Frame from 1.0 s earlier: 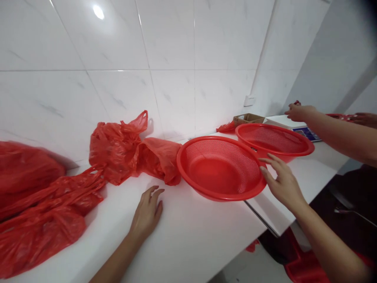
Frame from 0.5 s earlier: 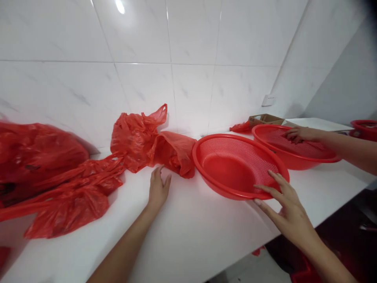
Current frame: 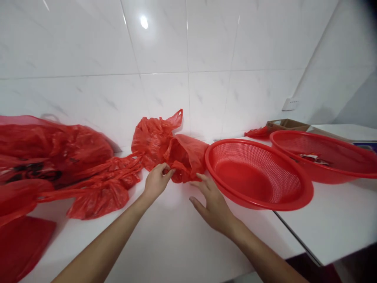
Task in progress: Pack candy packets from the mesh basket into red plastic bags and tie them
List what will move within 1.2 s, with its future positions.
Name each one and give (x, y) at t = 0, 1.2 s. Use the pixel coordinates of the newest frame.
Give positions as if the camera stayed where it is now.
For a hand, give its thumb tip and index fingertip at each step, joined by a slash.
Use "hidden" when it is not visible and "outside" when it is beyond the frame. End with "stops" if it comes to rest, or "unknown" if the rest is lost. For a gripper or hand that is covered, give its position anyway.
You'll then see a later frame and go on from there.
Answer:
red plastic bag: (180, 171) (156, 248)
left hand: (173, 170)/(170, 175) (165, 218)/(161, 206)
right hand: (194, 198)/(191, 184) (186, 199)/(184, 192)

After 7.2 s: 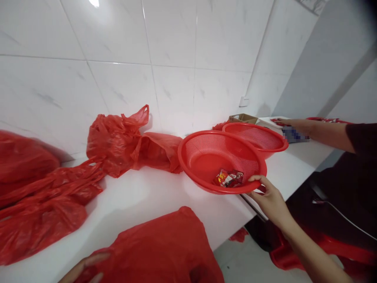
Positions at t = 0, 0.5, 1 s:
yellow and red candy packet: (222, 178) (219, 175) (217, 158)
right hand: (245, 186)/(248, 180) (228, 176)/(220, 163) (217, 164)/(217, 161)

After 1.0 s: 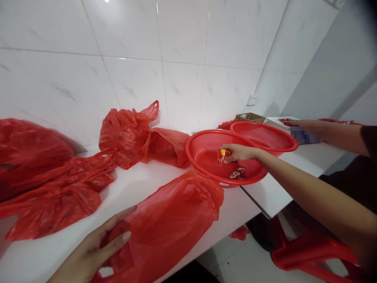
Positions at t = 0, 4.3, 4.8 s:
red plastic bag: hidden (141, 232) (98, 207)
dark red candy packets: (238, 173) (158, 226) hidden
right hand: (224, 161)/(224, 158) (205, 187)/(209, 191) (146, 124)/(169, 137)

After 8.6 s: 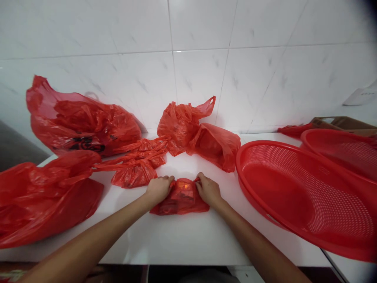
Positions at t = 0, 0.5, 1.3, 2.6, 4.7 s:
red plastic bag: (182, 197) (185, 210) (178, 211) outside hidden
left hand: (171, 180)/(171, 182) (183, 192)/(182, 190) (160, 179)/(157, 181) outside (47, 234)/(55, 231)
right hand: (198, 181)/(197, 180) (188, 188)/(192, 186) (204, 199)/(216, 209) (138, 250)/(137, 241) (113, 274)/(75, 278)

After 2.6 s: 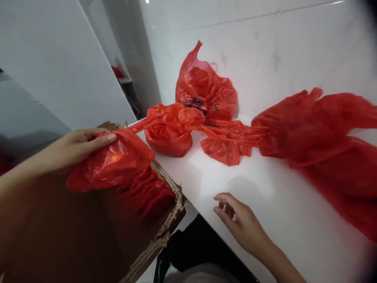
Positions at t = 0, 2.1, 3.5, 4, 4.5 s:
small tied red bag: (224, 150) (224, 150) (163, 219) hidden hidden
left hand: (119, 136)/(122, 144) (183, 151)/(183, 152) (162, 223)/(163, 222) unknown
right hand: (218, 209)/(215, 201) (189, 204)/(177, 187) stops

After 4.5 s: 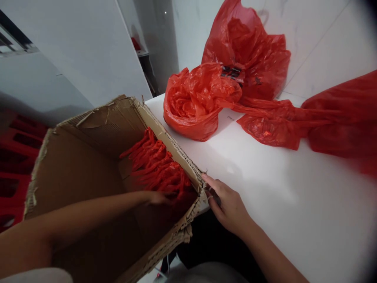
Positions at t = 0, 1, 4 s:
small tied red bag: (271, 130) (279, 130) hidden

